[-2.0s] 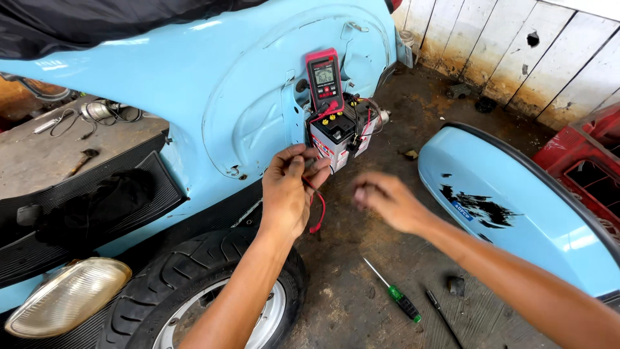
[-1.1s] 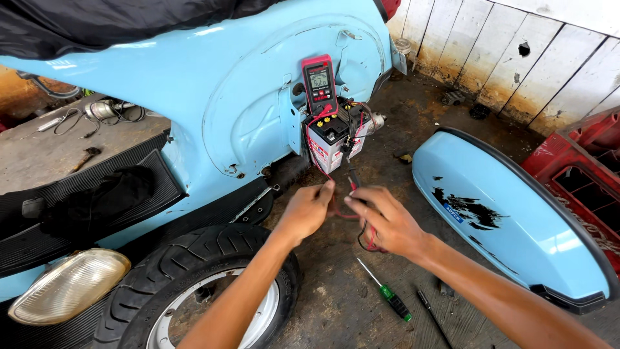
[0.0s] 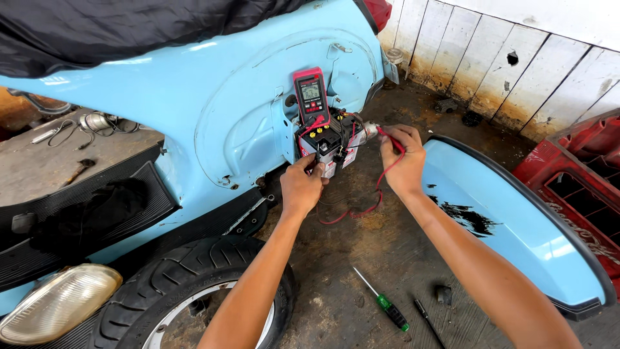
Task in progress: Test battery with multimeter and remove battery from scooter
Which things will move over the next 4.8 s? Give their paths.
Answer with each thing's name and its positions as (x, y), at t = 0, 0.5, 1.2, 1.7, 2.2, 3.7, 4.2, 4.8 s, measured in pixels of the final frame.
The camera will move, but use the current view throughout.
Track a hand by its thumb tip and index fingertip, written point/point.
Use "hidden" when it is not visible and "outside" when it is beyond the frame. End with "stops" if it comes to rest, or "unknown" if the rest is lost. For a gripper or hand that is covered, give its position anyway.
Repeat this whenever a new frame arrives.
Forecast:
red test probe: (391, 140) (379, 142) (375, 142) stops
left hand: (319, 164)/(313, 157) (324, 163)/(320, 157) (324, 161)/(319, 157) (324, 161)/(320, 157) (324, 161)/(320, 157) (330, 161)/(329, 160) stops
right hand: (383, 140)/(382, 131) (374, 141)/(374, 134) (371, 142)/(376, 141) (369, 139)/(375, 138) (369, 138)/(375, 139) (372, 140)/(378, 143) stops

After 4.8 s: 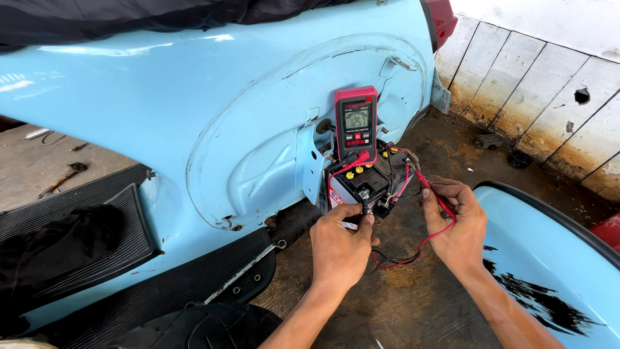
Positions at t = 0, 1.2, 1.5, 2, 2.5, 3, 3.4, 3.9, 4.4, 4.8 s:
red test probe: (434, 195) (438, 194) (437, 194) (435, 195) (437, 194) (399, 253) (403, 262) (404, 264) (406, 259) (445, 209)
black test probe: (366, 213) (369, 212) (368, 212) (369, 212) (367, 213) (386, 261) (386, 265) (385, 265) (383, 265) (364, 236)
left hand: (372, 217)/(368, 211) (368, 220)/(363, 212) (368, 221)/(363, 213) (367, 221)/(362, 212) (370, 223)/(363, 213) (394, 258)/(383, 247) (396, 263)/(385, 252) (397, 262)/(385, 251) (396, 260)/(383, 248) (371, 228)/(360, 223)
right hand: (428, 194)/(433, 196) (428, 190)/(436, 192) (428, 190)/(435, 191) (427, 190)/(435, 190) (432, 193)/(439, 192) (423, 270)/(398, 249) (422, 273)/(398, 262) (420, 272)/(399, 265) (419, 269)/(403, 256) (441, 212)/(435, 200)

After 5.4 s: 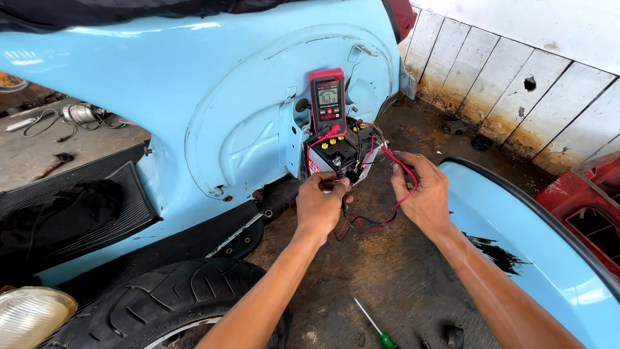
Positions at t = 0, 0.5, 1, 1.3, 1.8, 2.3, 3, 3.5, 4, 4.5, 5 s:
red test probe: (399, 163) (400, 159) (400, 157) (396, 156) (394, 156) (392, 156) (392, 157) (393, 157) (383, 208) (336, 264) (339, 266)
black test probe: (343, 189) (341, 186) (341, 185) (342, 185) (340, 185) (340, 185) (340, 185) (341, 184) (346, 222) (330, 259) (332, 261)
left hand: (345, 181)/(339, 179) (345, 178)/(339, 178) (343, 178)/(339, 178) (343, 178)/(340, 178) (344, 178)/(340, 177) (344, 177)/(340, 178) (344, 177)/(340, 177) (345, 176)/(341, 177) (350, 211)/(345, 209) (338, 247)/(333, 243) (339, 247)/(334, 240)
right hand: (398, 165)/(394, 156) (398, 160)/(394, 153) (397, 157)/(391, 149) (395, 156)/(390, 148) (396, 155)/(389, 148) (396, 155)/(389, 148) (394, 156)/(388, 149) (394, 156)/(388, 149) (385, 201)/(380, 191) (345, 264)/(334, 248) (348, 262)/(336, 249)

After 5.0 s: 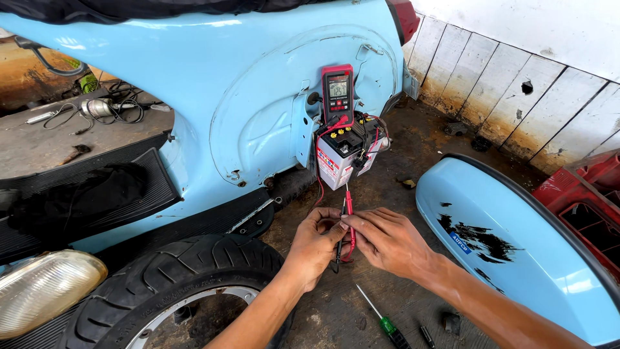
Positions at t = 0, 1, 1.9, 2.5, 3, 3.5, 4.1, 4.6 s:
red and black digital multimeter: (337, 96) (337, 96) (337, 96) (339, 97) (323, 99) (339, 147) (346, 155) (342, 165)
red test probe: (351, 219) (356, 216) (330, 286) (324, 308) stops
black test probe: (341, 232) (345, 230) (324, 269) (330, 320) stops
left hand: (346, 223)/(342, 217) (350, 221)/(346, 215) (329, 252)/(320, 244) (341, 100)/(311, 95) (320, 104)/(306, 100) (338, 151)/(324, 146) (347, 161)/(322, 129) (344, 178)/(315, 131)
right hand: (355, 232)/(345, 221) (362, 231)/(351, 217) (327, 287)/(327, 283) (334, 266)/(334, 263) (362, 222)/(360, 217) (331, 206)/(342, 167) (355, 202)/(375, 152) (351, 208)/(372, 164)

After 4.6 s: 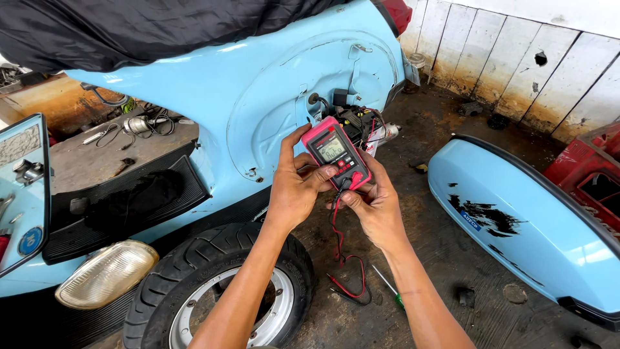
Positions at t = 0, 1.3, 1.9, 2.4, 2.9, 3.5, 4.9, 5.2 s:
red and black digital multimeter: (336, 155) (341, 163) (341, 162) (319, 157) (333, 196) (317, 182) (320, 167) (330, 176)
red test probe: (340, 285) (340, 285) (340, 285) (340, 285) (343, 274) (341, 278) hidden (322, 256)
left hand: (336, 165)/(311, 128) (344, 172)/(329, 120) (347, 173)/(326, 123) (299, 152)/(285, 145) (333, 186)/(328, 157) (299, 164)/(294, 145) (314, 164)/(299, 148) (309, 160)/(302, 145)
right hand: (347, 191)/(364, 152) (342, 198)/(368, 165) (346, 199)/(371, 164) (353, 220)/(323, 224) (359, 173)/(355, 179) (330, 204)/(323, 203) (333, 203)/(320, 204) (324, 213)/(327, 225)

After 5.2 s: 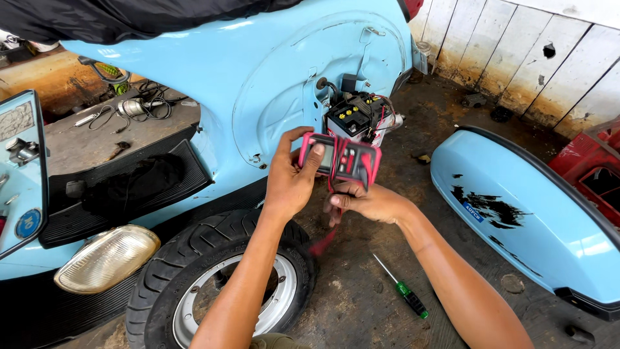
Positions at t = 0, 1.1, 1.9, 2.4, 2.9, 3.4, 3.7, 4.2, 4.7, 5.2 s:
red and black digital multimeter: (339, 161) (314, 145) (298, 158) (161, 162) (176, 152) (182, 163) stops
red test probe: (322, 244) (316, 183) (309, 194) hidden hidden hidden hidden (198, 171) stops
black test probe: hidden (312, 185) (308, 200) hidden hidden hidden hidden hidden hidden hidden
spare wheel with black tyre and silver rim: (224, 288) (224, 288) (224, 288) (224, 288) (224, 288) (224, 288) (224, 288) (224, 288) (224, 288) (255, 284)
left hand: (317, 145)/(309, 130) (294, 145)/(280, 141) (282, 161)/(276, 154) (145, 165)/(137, 173) (152, 167)/(153, 167) (133, 188)/(117, 164) (126, 188)/(88, 165) (251, 162)/(251, 158) (246, 218)/(219, 206) (283, 260)/(251, 214)
right hand: (329, 200)/(331, 212) (306, 181)/(303, 181) (301, 172)/(311, 153) (151, 192)/(168, 136) (170, 182)/(158, 143) (176, 187)/(167, 154) (188, 190)/(167, 144) (322, 150)/(308, 142) (374, 237)/(367, 230) (329, 257)/(325, 224)

